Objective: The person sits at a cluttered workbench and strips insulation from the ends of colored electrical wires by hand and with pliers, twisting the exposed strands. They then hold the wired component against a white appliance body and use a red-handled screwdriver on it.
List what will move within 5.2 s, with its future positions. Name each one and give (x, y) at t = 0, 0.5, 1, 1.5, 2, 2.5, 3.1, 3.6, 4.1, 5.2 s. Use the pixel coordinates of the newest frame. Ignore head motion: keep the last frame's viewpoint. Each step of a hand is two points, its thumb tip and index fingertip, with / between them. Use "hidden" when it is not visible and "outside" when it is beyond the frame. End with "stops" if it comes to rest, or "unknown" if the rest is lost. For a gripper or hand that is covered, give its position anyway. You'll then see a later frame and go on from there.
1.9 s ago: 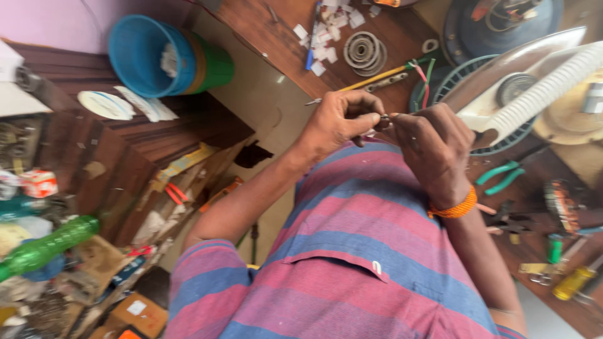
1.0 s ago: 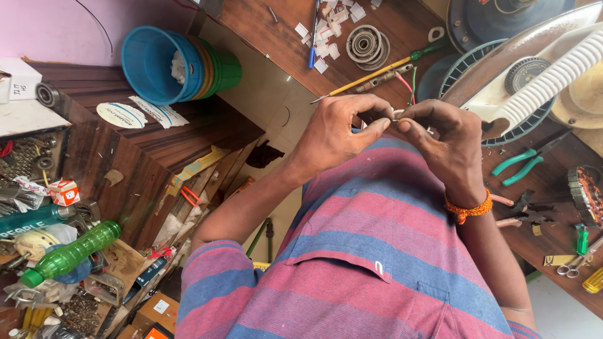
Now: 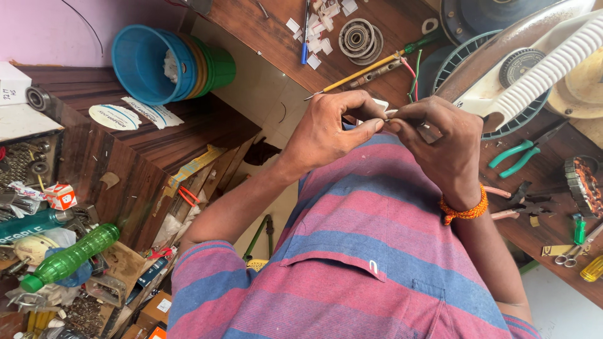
white cable with colored wires and plastic cover: (403, 107) (400, 111) (390, 102) (383, 92) (385, 94) (372, 88) (365, 82) (368, 78) stops
teal-handled needle-nose pliers: (527, 149) (527, 149) (527, 149) (524, 153) (544, 172) (399, 132) (378, 121) stops
left hand: (380, 122)/(381, 114) (376, 127)/(370, 124) (351, 130)/(346, 132) (335, 119)/(330, 118) (349, 118)/(341, 119) (338, 99)/(333, 101) (339, 103)/(333, 102) (344, 101)/(338, 101) (344, 97)/(338, 96) (341, 95)/(334, 98)
right hand: (388, 124)/(400, 113) (388, 128)/(395, 118) outside/(582, 200) (505, 147)/(563, 148) (528, 180)/(548, 151) (397, 152)/(397, 122) (375, 138)/(378, 107) (381, 134)/(379, 105) (382, 132)/(384, 107) (379, 132)/(384, 115)

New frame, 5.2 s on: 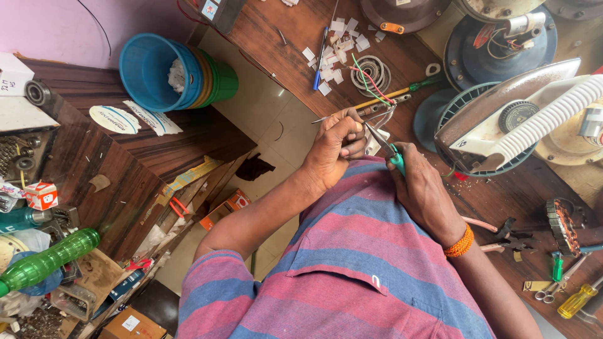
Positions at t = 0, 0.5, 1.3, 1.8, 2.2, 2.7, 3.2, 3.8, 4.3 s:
white cable with colored wires and plastic cover: (385, 110) (379, 115) (374, 107) (370, 105) (372, 104) (376, 103) (382, 107) (383, 110) (373, 106)
teal-handled needle-nose pliers: (391, 152) (389, 159) (384, 156) (375, 153) (373, 149) (370, 145) (368, 147) (374, 150) (370, 151)
left hand: (359, 126)/(351, 128) (358, 128)/(351, 127) (355, 124)/(346, 123) (350, 125)/(346, 109) (345, 117)/(332, 119) (342, 112)/(334, 115) (342, 116)/(338, 121) (346, 115)/(341, 119) (344, 119)/(338, 123)
right hand: (391, 164)/(396, 148) (384, 169)/(390, 159) (383, 176)/(377, 135) (374, 170)/(365, 154) (362, 165)/(364, 151) (367, 165)/(358, 158) (376, 174)/(367, 125) (385, 186)/(364, 133) (380, 182)/(369, 129)

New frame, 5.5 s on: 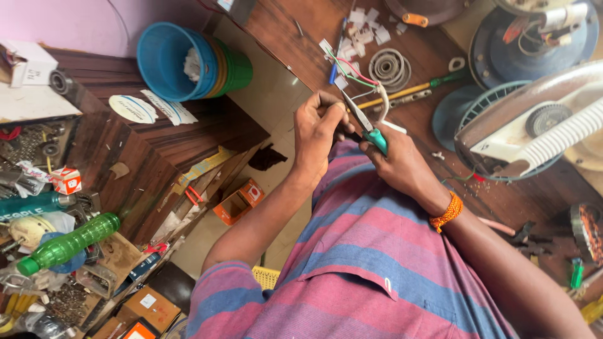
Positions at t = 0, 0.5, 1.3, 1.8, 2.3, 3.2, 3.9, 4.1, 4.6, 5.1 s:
white cable with colored wires and plastic cover: (381, 95) (394, 104) (393, 105) (394, 104) (386, 105) (390, 102) stops
teal-handled needle-nose pliers: (370, 131) (383, 143) (385, 151) (386, 147) (382, 144) stops
left hand: (343, 106)/(342, 110) (350, 117)/(356, 111) (349, 113)/(350, 115) (348, 112)/(350, 120) (340, 114)/(341, 119) (345, 116)/(346, 121) (345, 116)/(347, 121) (345, 115)/(347, 121) (344, 113)/(347, 120) (344, 109)/(348, 117)
right hand: (363, 146)/(366, 136) (376, 161)/(368, 147) (380, 167)/(377, 128) (385, 163)/(385, 143) (383, 158)/(385, 133) (403, 171)/(391, 130) (406, 167)/(394, 133) (407, 164)/(394, 131) (404, 164)/(396, 143) (393, 159)/(399, 151)

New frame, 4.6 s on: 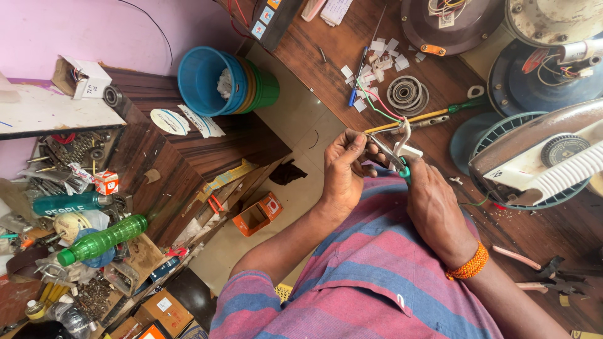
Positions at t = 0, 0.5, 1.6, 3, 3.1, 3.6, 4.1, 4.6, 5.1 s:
teal-handled needle-nose pliers: (399, 164) (398, 165) (401, 167) (400, 177) (400, 179) (404, 176) (397, 172) stops
left hand: (359, 136)/(362, 143) (360, 132)/(363, 140) (366, 130)/(371, 127) (371, 146)/(367, 140) (373, 147)/(368, 140) (369, 144)/(368, 139) (370, 144)/(364, 138) (363, 145)/(363, 139) (364, 148)/(364, 148)
right hand: (417, 187)/(409, 167) (405, 182)/(412, 174) (394, 184)/(392, 144) (393, 189)/(389, 187) (396, 196)/(384, 183) (403, 198)/(389, 161) (402, 194)/(392, 152) (395, 194)/(385, 159) (373, 197)/(388, 163)

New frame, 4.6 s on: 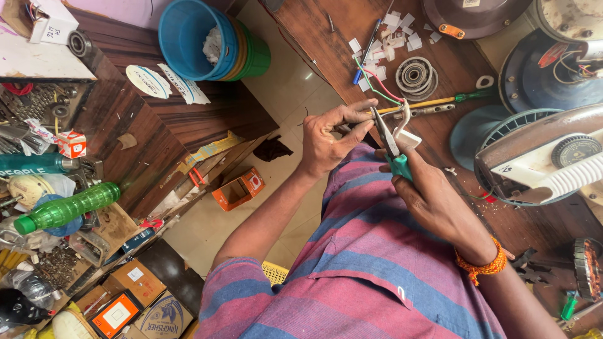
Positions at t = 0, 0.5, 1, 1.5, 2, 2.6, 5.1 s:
white cable with colored wires and plastic cover: (404, 110) (407, 112) (405, 103) (401, 109) (401, 110) (396, 109) (415, 126)
teal-handled needle-nose pliers: (395, 156) (396, 158) (390, 146) (393, 160) (388, 161) (391, 154) (564, 249)
left hand: (367, 125)/(367, 118) (367, 128)/(367, 128) (361, 117)/(364, 117) (359, 115)/(363, 118) (357, 121)/(360, 124) (354, 119)/(359, 121) (377, 106)/(373, 107)
right hand: (395, 179)/(389, 141) (372, 181)/(391, 146) (383, 160)/(381, 119) (392, 176)/(388, 130) (385, 174)/(381, 145) (377, 163)/(388, 134) (553, 241)/(565, 222)

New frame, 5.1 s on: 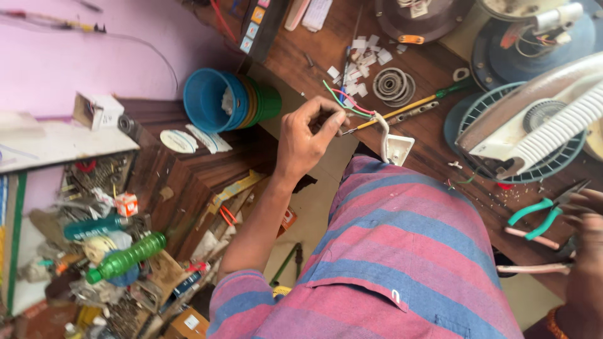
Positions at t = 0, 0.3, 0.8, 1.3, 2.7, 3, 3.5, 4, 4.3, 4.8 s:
white cable with colored wires and plastic cover: (381, 124) (380, 136) (392, 134) (393, 131) (391, 137) (400, 136) (399, 141) (398, 149) (402, 142) (403, 122)
teal-handled needle-nose pliers: (545, 209) (545, 209) (545, 209) (545, 209) (545, 209) (545, 209) (545, 209) (545, 209) (559, 223) (446, 214)
left hand: (341, 114)/(340, 116) (359, 134)/(355, 128) (382, 144)/(377, 138) (374, 145)/(385, 132) (376, 153)/(380, 141) (375, 156)/(375, 147) (364, 155)/(367, 160) (348, 147)/(353, 150) (360, 137)/(364, 140) (359, 118)/(360, 121)
right hand: (551, 208)/(562, 186) (387, 152)/(384, 129) (383, 156)/(385, 149) (402, 147)/(391, 142) (394, 154)/(386, 159) (394, 157)/(395, 148) (440, 177)/(437, 172) (528, 199)/(598, 209) (545, 211)/(589, 193) (435, 229)/(418, 185)

